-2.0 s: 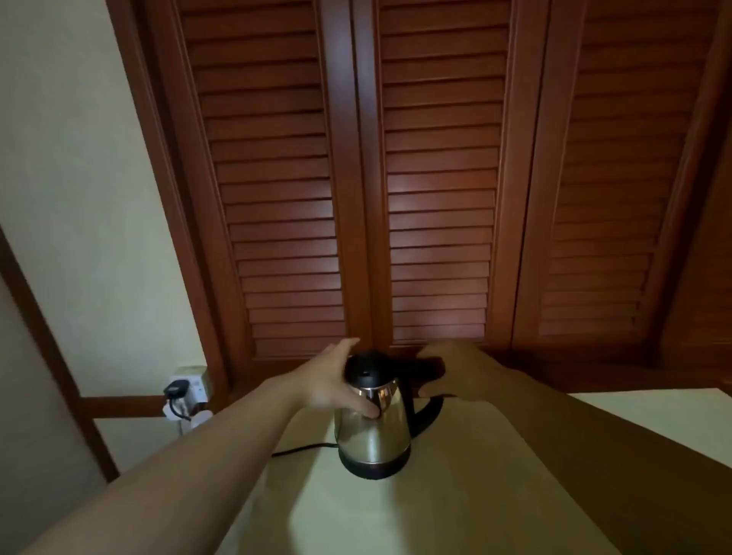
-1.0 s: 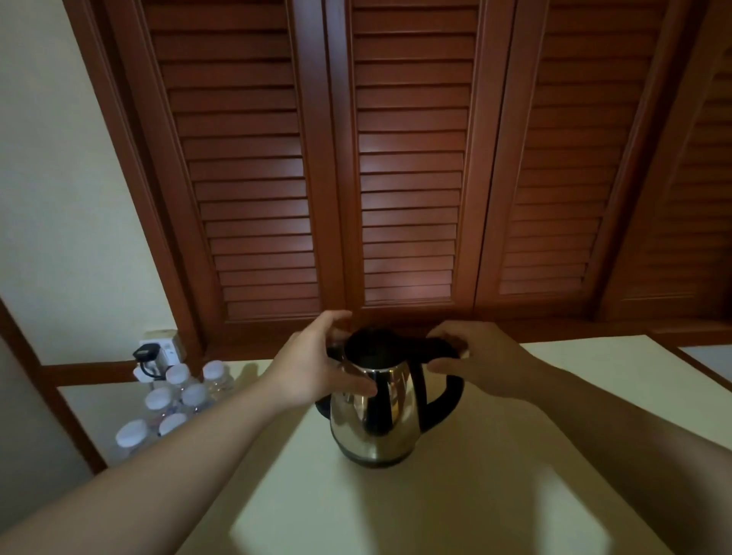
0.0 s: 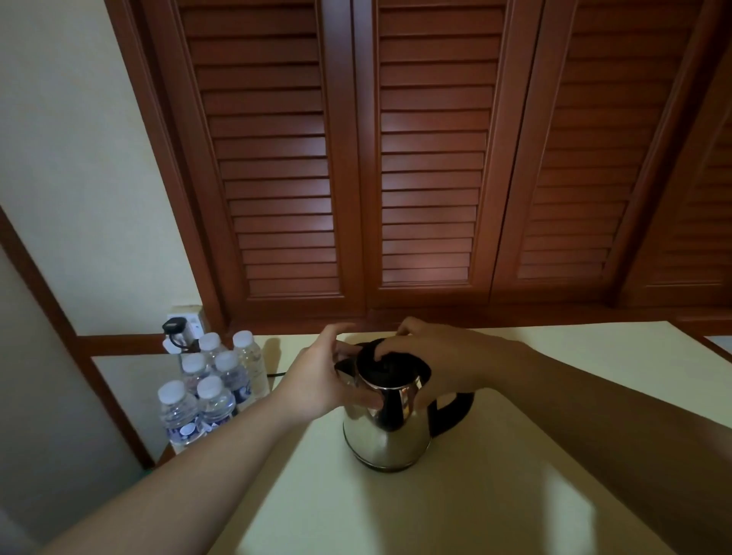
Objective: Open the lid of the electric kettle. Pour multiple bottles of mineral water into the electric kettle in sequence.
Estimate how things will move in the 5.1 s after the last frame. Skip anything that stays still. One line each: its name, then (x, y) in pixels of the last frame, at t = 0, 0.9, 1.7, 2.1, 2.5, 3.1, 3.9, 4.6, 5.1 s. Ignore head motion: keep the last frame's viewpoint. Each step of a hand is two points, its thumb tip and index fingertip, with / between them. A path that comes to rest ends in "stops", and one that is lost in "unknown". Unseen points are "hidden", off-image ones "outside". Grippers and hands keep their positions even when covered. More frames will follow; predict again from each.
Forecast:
small water bottle with blue label: (182, 421) (182, 421) (182, 421) (183, 425) (172, 448) (284, 470) (285, 464) (295, 448) (305, 352)
white bottle cap: (172, 391) (172, 391) (172, 391) (172, 392) (158, 416) (204, 416) (276, 416) hidden hidden
left hand: (381, 406)/(359, 327) (377, 416)/(344, 344) (283, 520)/(268, 495) (194, 436)/(141, 415) (187, 465)/(168, 443) (299, 496)/(290, 455) (295, 494)/(291, 451) (308, 472)/(294, 442) (322, 378)/(312, 339)
right hand: (415, 408)/(373, 354) (455, 446)/(483, 353) (323, 535)/(323, 488) (324, 526)/(323, 478) (317, 535)/(322, 485) (241, 448)/(290, 430) (280, 423)/(271, 411) (382, 522)/(405, 525) (415, 496)/(438, 444)

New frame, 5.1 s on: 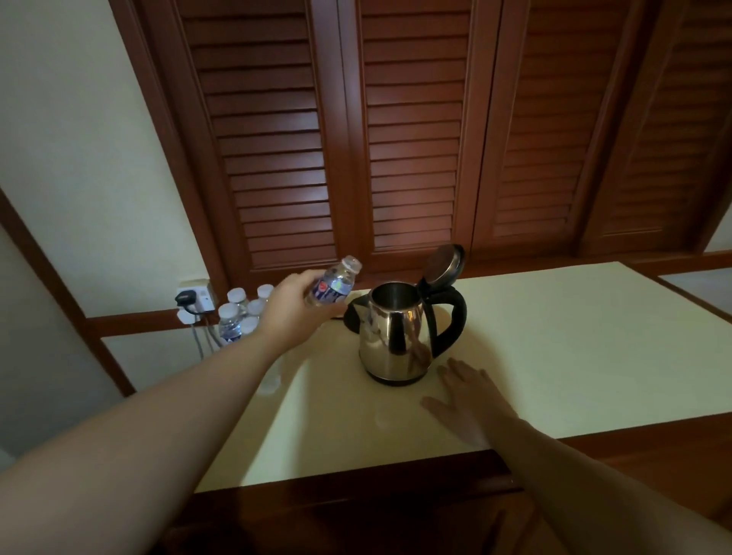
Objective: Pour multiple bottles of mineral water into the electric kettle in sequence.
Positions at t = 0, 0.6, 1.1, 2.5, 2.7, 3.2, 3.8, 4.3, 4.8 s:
small water bottle with blue label: (328, 289) (338, 268) (338, 262) (363, 254) (368, 252) (338, 276) (310, 372) (326, 369) (348, 371)
left hand: (347, 306)/(333, 277) (340, 288)/(342, 242) (337, 280)/(346, 234) (350, 258)/(384, 228) (358, 245)/(391, 229) (354, 293)/(332, 272) (328, 392)/(312, 361) (337, 392)/(334, 354) (357, 393)/(363, 353)
right hand: (425, 395)/(439, 361) (428, 394)/(440, 361) (428, 394)/(440, 360) (427, 394)/(439, 360) (427, 394)/(439, 361) (426, 390)/(438, 364) (361, 414)/(374, 413) (373, 351)/(373, 343) (388, 376)/(385, 359)

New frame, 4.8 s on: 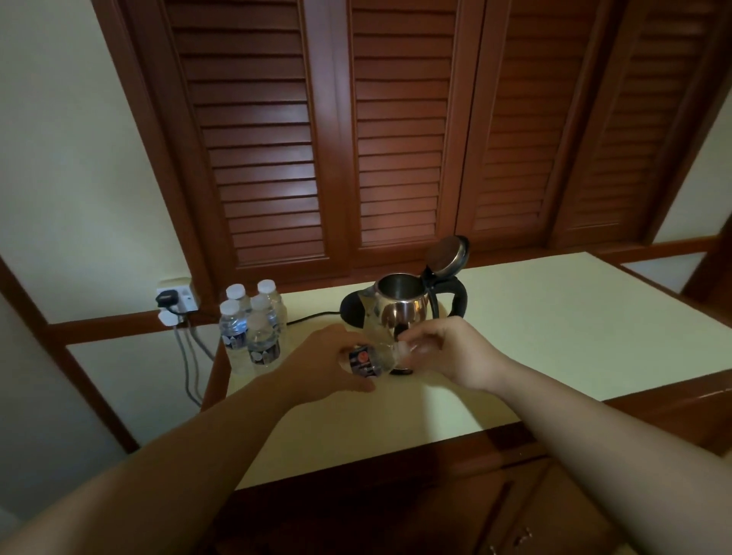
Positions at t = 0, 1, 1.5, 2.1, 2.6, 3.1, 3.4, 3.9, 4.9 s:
small water bottle with blue label: (365, 360) (516, 338) (545, 304) (500, 261) stops
small water bottle with blue label: (264, 347) (264, 347) (264, 347) (264, 347) (264, 347) (264, 347) (264, 347) (265, 349) (333, 370)
white bottle cap: (403, 350) (556, 323) (579, 284) (506, 239) stops
left hand: (375, 382)/(378, 343) (539, 357)/(517, 321) (566, 318)/(544, 298) (511, 271)/(497, 261) (515, 310)/(497, 287) (476, 373)/(464, 351) (379, 403)/(371, 391) (288, 372)/(248, 356) (345, 385)/(332, 366)
right hand: (405, 363)/(400, 347) (547, 328)/(541, 324) (566, 280)/(578, 295) (551, 308)/(552, 287) (551, 307)/(550, 289) (504, 353)/(492, 346) (416, 406)/(402, 393) (323, 399)/(317, 369) (320, 341)/(342, 339)

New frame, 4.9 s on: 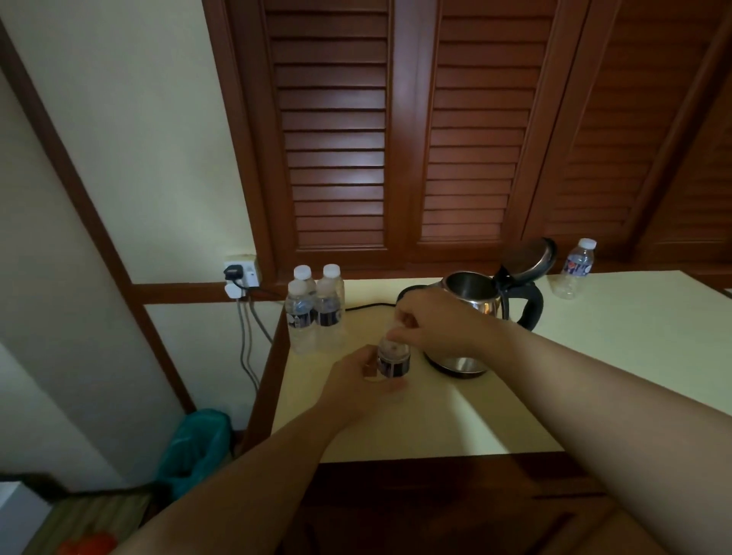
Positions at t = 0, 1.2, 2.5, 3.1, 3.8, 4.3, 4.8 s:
small water bottle with blue label: (393, 363) (398, 365) (419, 280) (418, 269) (422, 260) (424, 261) (431, 256)
left hand: (403, 380)/(391, 358) (407, 386)/(396, 363) (430, 302)/(421, 268) (418, 286)/(420, 248) (421, 277)/(426, 237) (423, 277)/(433, 239) (428, 272)/(442, 235)
right hand: (386, 332)/(407, 333) (409, 331)/(411, 320) (492, 394)/(499, 357) stops

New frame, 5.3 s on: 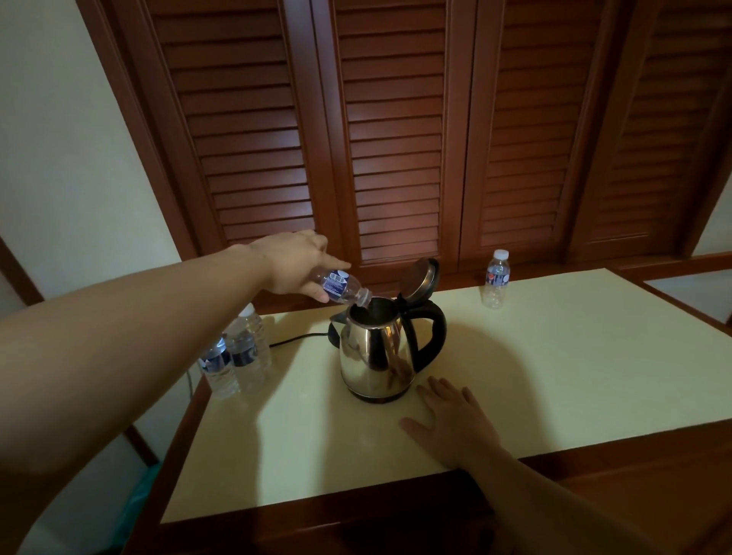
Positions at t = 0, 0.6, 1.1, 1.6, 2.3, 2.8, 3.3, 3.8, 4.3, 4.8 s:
small water bottle with blue label: (336, 285) (345, 288) (297, 346) (298, 391) (342, 394) (385, 389) (470, 377) (513, 347) (501, 315) (480, 286)
white bottle cap: hidden hidden hidden (355, 409) (369, 384) (420, 378) (506, 360) (547, 329) (516, 287) (483, 262)
left hand: (331, 294)/(351, 257) (339, 299)/(360, 265) (310, 367)/(289, 350) (308, 411)/(298, 379) (344, 415)/(350, 380) (389, 410)/(395, 369) (482, 398)/(479, 366) (526, 365)/(512, 339) (508, 329)/(493, 314) (490, 297)/(471, 285)
right hand: (405, 416)/(418, 378) (405, 417)/(419, 379) (400, 418)/(414, 398) (354, 411)/(365, 413) (384, 397)/(375, 373) (420, 372)/(427, 381) (495, 360)/(496, 362) (533, 336)/(542, 340) (530, 328)/(529, 314) (519, 330)/(520, 311)

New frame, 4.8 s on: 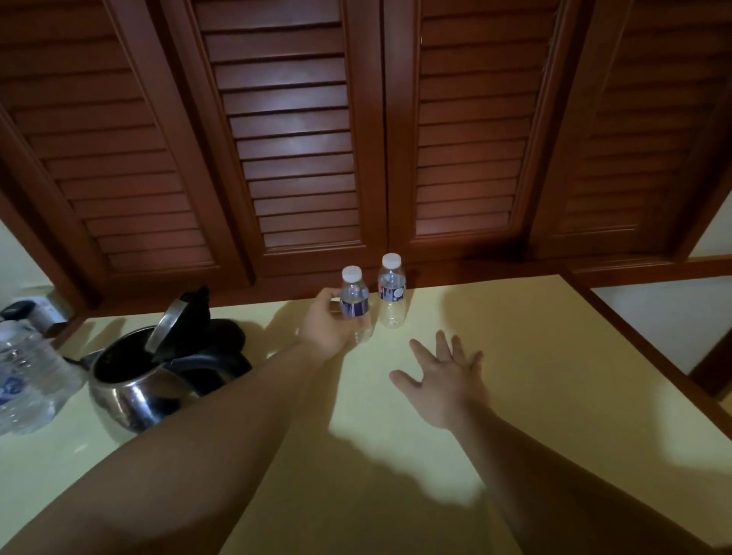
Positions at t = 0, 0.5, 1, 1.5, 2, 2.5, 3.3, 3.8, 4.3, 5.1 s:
left hand: (368, 319)/(350, 300) (372, 310)/(353, 294) (353, 399)/(349, 361) (178, 522)/(198, 494) (15, 515)/(35, 485) outside outside (22, 533)/(36, 473) (19, 532)/(30, 476) (26, 529)/(24, 476)
right hand: (397, 368)/(417, 335) (396, 367)/(416, 335) (395, 367)/(411, 339) (283, 435)/(310, 439) (68, 531)/(107, 531) (24, 524)/(77, 454) (16, 509)/(71, 458) outside outside outside/(103, 542)

